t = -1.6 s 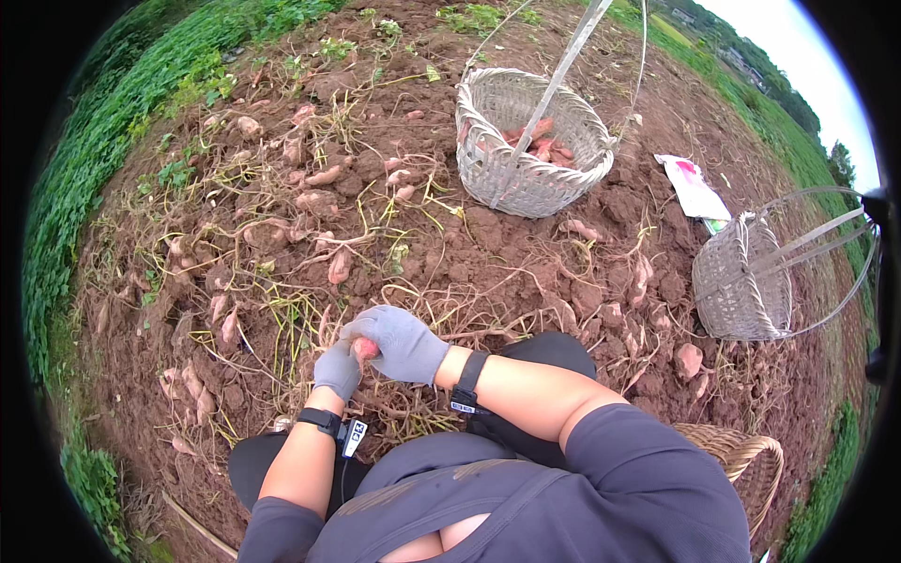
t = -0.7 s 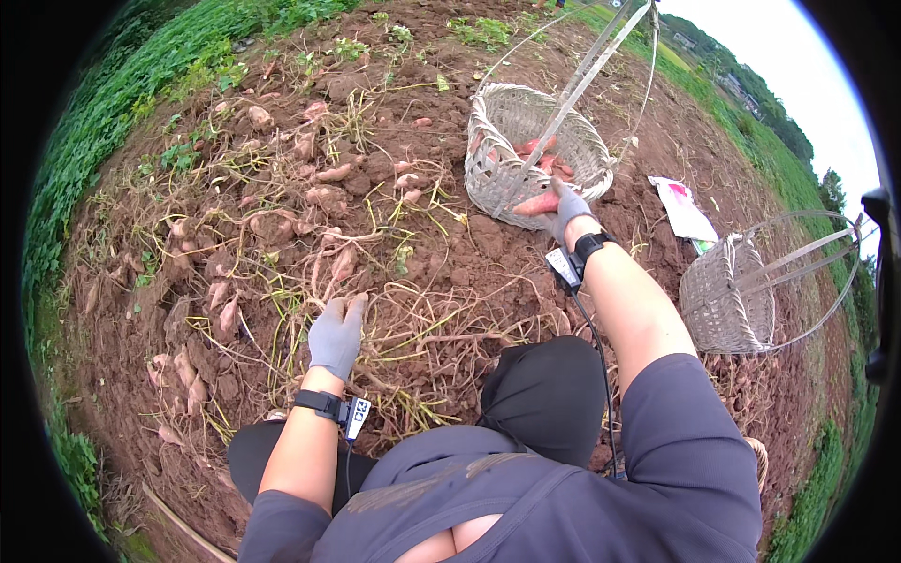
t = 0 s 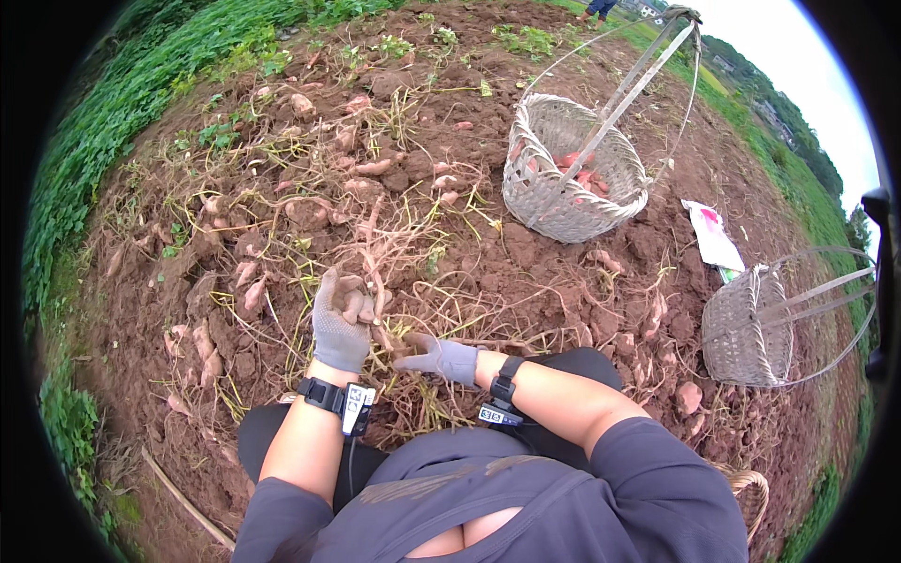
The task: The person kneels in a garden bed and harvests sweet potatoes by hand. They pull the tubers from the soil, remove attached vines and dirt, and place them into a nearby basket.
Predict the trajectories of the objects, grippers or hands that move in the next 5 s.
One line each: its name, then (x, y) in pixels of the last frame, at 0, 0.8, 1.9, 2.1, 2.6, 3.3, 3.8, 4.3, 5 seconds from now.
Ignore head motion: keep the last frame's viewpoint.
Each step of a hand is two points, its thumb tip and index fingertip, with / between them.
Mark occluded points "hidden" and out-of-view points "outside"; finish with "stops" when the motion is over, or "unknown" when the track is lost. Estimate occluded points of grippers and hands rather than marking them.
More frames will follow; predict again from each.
bunch of sweet potato vines and roots: (374, 267) (434, 295) (619, 204) (571, 267) (512, 328) (512, 328) (512, 328) (512, 328) hidden
large plump sweet potato: (211, 370) (211, 370) (211, 370) (211, 370) (211, 370) (212, 362) (208, 365) (205, 369) (374, 304)
left hand: (326, 269)/(353, 281) (422, 302)/(424, 304) (391, 291)/(382, 289) (357, 274)/(355, 274) (280, 255)/(289, 260) (220, 367)/(206, 374) (232, 367)/(220, 358) (205, 366)/(196, 372) (336, 283)/(364, 281)
right hand: (402, 362)/(410, 333) (411, 356)/(408, 334) (593, 235)/(593, 221) (577, 281)/(575, 260) (508, 284)/(501, 281) (482, 266)/(475, 270) (465, 286)/(462, 291) (460, 293)/(457, 296) (410, 298)/(397, 306)

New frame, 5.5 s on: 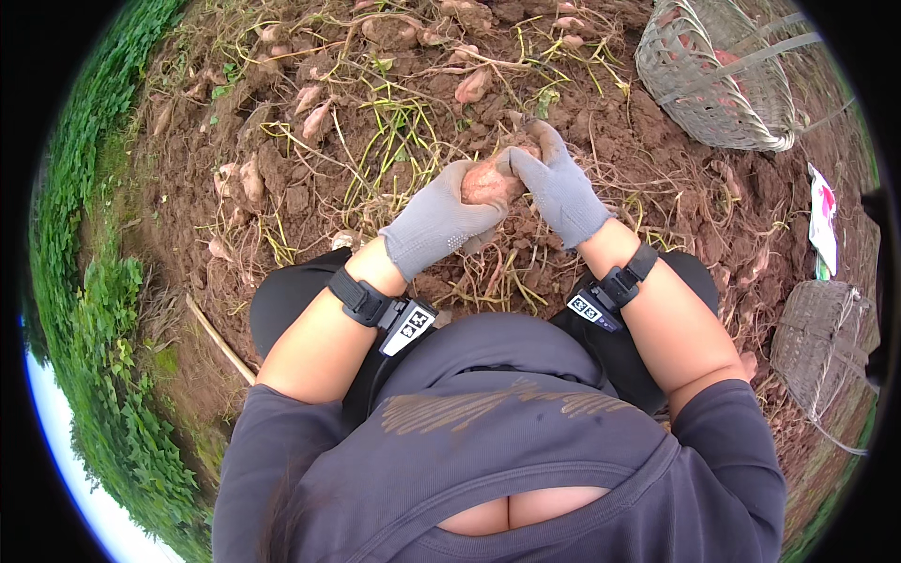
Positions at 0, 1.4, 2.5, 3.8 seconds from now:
large plump sweet potato: (494, 180) (500, 156) (505, 179) (521, 167)
left hand: (502, 209)/(486, 178) (484, 182)/(470, 209) (516, 208)/(489, 188) (510, 176)/(499, 169)
right hand: (500, 153)/(523, 126) (542, 107)/(521, 103) (491, 164)/(500, 133) (546, 114)/(531, 116)

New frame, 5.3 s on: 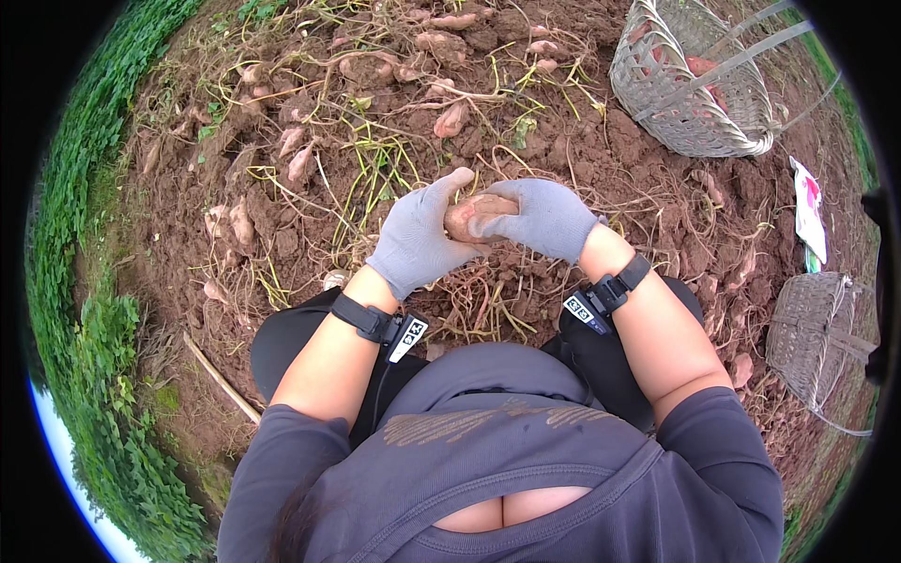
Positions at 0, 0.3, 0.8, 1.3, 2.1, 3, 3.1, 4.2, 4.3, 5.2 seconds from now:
large plump sweet potato: (477, 218) (477, 223) (476, 192) (483, 198) (486, 226) (484, 248) (485, 248) (501, 209) (512, 212) (739, 96)
left hand: (490, 244)/(470, 179) (492, 260)/(465, 218) (487, 229)/(447, 203) (495, 221)/(472, 208) (480, 200)/(482, 225) (492, 219)/(473, 231) (493, 221)/(474, 232) (507, 225)/(506, 203) (501, 224)/(501, 200) (484, 202)/(486, 202)
right hand: (481, 232)/(489, 208) (481, 224)/(481, 204) (520, 146)/(523, 149) (492, 183)/(501, 150) (487, 182)/(489, 175) (483, 196)/(475, 194) (482, 199)/(474, 196) (491, 187)/(483, 179) (519, 174)/(508, 177) (718, 96)/(705, 110)

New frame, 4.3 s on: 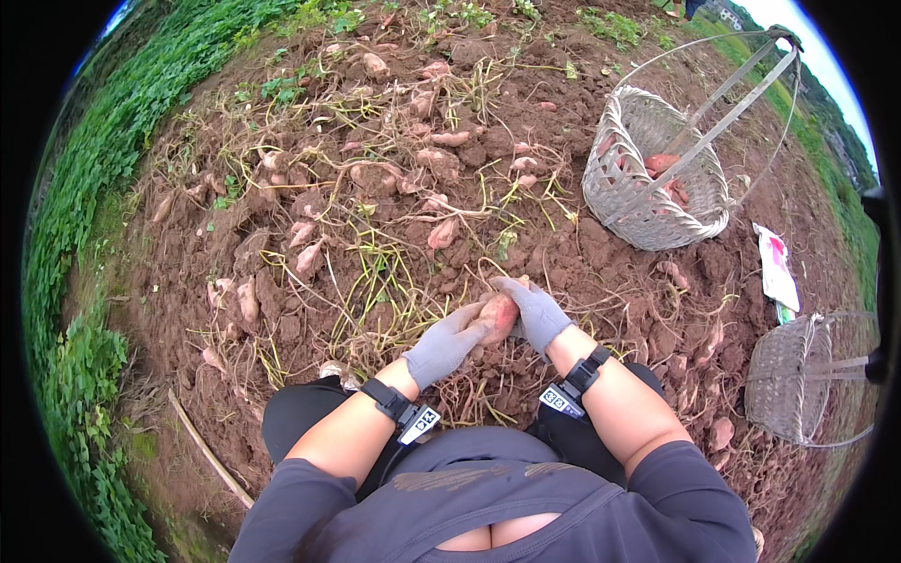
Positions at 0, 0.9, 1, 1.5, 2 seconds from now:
large plump sweet potato: (496, 317) (692, 188) hidden hidden hidden
left hand: (487, 327)/(487, 307) (474, 308)/(475, 309) (459, 294)/(463, 294) (398, 252)/(410, 255) (400, 272)/(410, 278)
right hand: (502, 285)/(493, 286) (673, 193)/(663, 207) (615, 208)/(608, 222) (462, 224)/(471, 192) (459, 242)/(468, 212)

